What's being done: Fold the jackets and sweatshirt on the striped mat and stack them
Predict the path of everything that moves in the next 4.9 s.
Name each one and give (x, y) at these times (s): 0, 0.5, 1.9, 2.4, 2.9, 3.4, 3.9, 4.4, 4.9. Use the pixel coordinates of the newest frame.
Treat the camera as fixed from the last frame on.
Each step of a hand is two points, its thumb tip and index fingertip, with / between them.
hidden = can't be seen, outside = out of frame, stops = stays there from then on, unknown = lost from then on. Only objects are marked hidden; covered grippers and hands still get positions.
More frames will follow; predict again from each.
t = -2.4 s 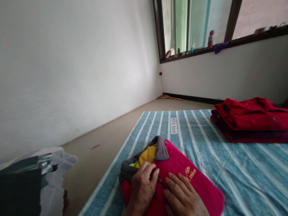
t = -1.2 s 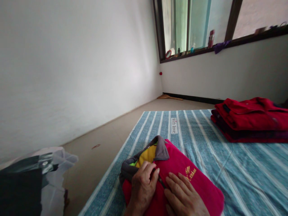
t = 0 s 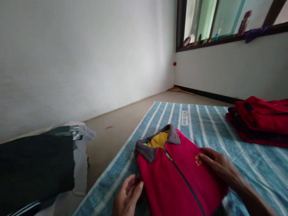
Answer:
left hand: (140, 181)/(135, 176) (143, 174)/(144, 171) (143, 163)/(145, 158) stops

